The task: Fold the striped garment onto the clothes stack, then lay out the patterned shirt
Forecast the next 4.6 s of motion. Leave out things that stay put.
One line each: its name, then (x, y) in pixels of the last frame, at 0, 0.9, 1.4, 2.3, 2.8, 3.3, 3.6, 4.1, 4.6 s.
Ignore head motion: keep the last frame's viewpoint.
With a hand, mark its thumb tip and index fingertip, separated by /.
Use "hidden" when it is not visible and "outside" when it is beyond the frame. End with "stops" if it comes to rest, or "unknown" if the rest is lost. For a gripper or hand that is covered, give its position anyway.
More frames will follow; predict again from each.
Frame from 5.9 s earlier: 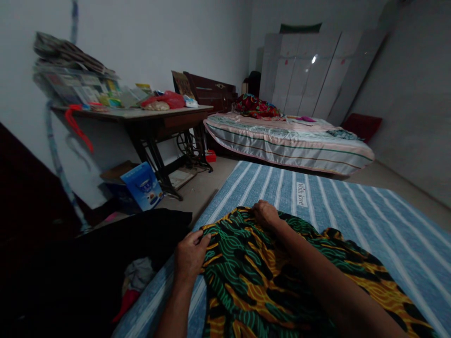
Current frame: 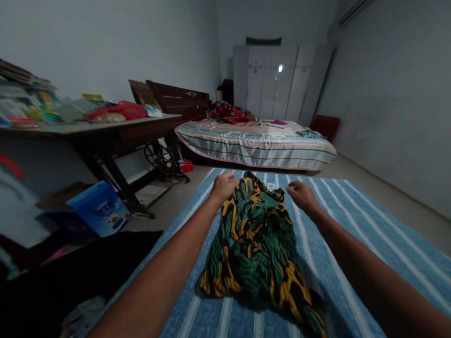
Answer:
green and yellow patterned shirt: (257, 239) (256, 228) (270, 231) (273, 228) (277, 230) (282, 233) (274, 237) stops
right hand: (288, 187)/(286, 186) (250, 266)/(247, 266) (370, 220)/(375, 219) (312, 251)/(303, 241) unknown

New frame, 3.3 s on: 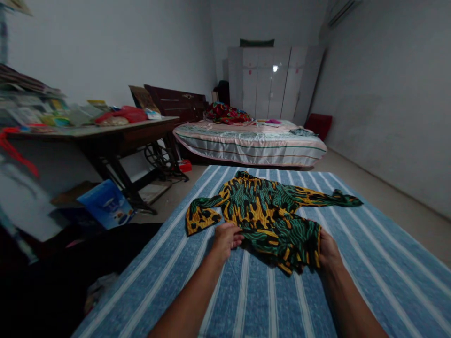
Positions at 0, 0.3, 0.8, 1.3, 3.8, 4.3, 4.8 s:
green and yellow patterned shirt: (264, 214) (257, 217) (258, 216) (259, 215) (249, 225) (251, 213) (251, 210)
left hand: (239, 227)/(236, 226) (205, 228)/(203, 226) (221, 244)/(221, 244) (243, 251)/(238, 236) unknown

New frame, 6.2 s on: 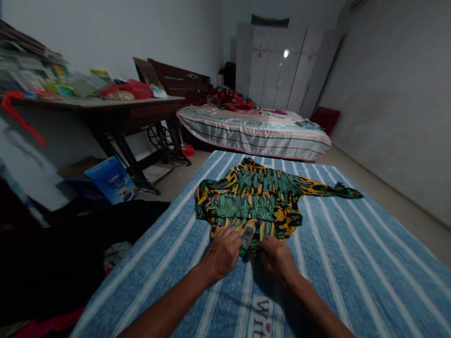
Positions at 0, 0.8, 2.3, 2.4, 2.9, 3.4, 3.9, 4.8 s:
left hand: (236, 246)/(240, 249) (253, 259)/(254, 263) (256, 264)/(262, 258) (257, 262)/(260, 264) stops
right hand: (264, 252)/(257, 252) (280, 232)/(272, 227) (279, 263)/(272, 270) (278, 262)/(273, 268) (279, 223)/(284, 221) (302, 222)/(297, 224) (337, 259)/(334, 255) (329, 264)/(322, 262)

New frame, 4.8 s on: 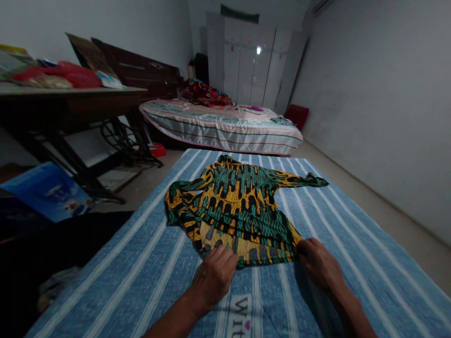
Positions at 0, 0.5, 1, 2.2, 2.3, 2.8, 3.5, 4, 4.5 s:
green and yellow patterned shirt: (236, 203) (237, 203) (243, 206) (248, 213) (248, 213) (248, 216) (244, 217) stops
left hand: (235, 262)/(237, 268) (235, 261)/(238, 267) (236, 263)/(239, 268) (227, 262)/(223, 266) (212, 240)/(211, 243) (197, 234)/(194, 231) (140, 240)/(147, 237) (151, 252)/(153, 242) (144, 254)/(148, 249)
right hand: (303, 252)/(298, 251) (304, 248)/(300, 250) (321, 251)/(319, 251) (327, 268)/(324, 265) (326, 269)/(323, 265) (326, 268)/(323, 264) (332, 273)/(328, 265) stops

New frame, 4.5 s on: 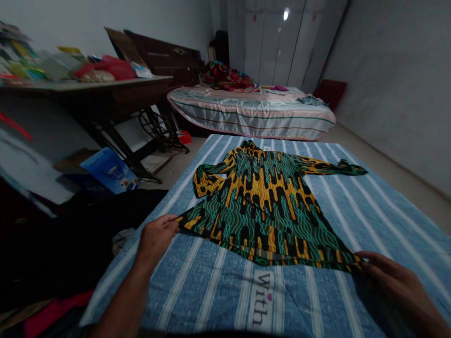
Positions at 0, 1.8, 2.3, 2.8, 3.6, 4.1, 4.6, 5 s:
right hand: (362, 263)/(356, 257) (262, 260)/(258, 263) (238, 256)/(232, 253) (228, 258)/(227, 261) (233, 264)/(232, 263) (310, 265)/(301, 262) (309, 257)/(298, 255) (311, 261)/(300, 258)

